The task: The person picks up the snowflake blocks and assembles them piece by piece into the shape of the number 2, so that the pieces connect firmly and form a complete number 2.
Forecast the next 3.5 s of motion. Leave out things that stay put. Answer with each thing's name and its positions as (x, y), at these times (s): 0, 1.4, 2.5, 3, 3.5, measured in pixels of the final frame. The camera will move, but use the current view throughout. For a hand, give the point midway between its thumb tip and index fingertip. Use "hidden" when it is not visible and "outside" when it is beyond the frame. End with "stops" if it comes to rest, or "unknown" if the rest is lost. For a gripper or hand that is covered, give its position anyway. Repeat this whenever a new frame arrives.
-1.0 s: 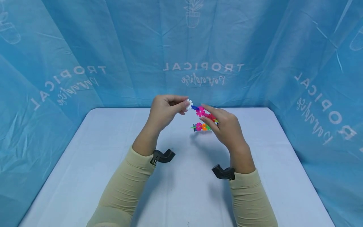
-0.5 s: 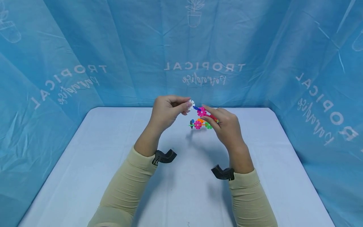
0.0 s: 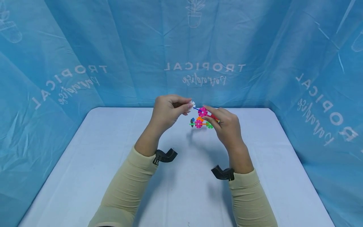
multicolored snowflake block assembly: (205, 118) (206, 117) (190, 112) (182, 118) (184, 131)
left hand: (188, 103) (182, 103) (162, 107) (162, 105) (175, 113)
right hand: (199, 112) (204, 109) (206, 105) (194, 119) (191, 142)

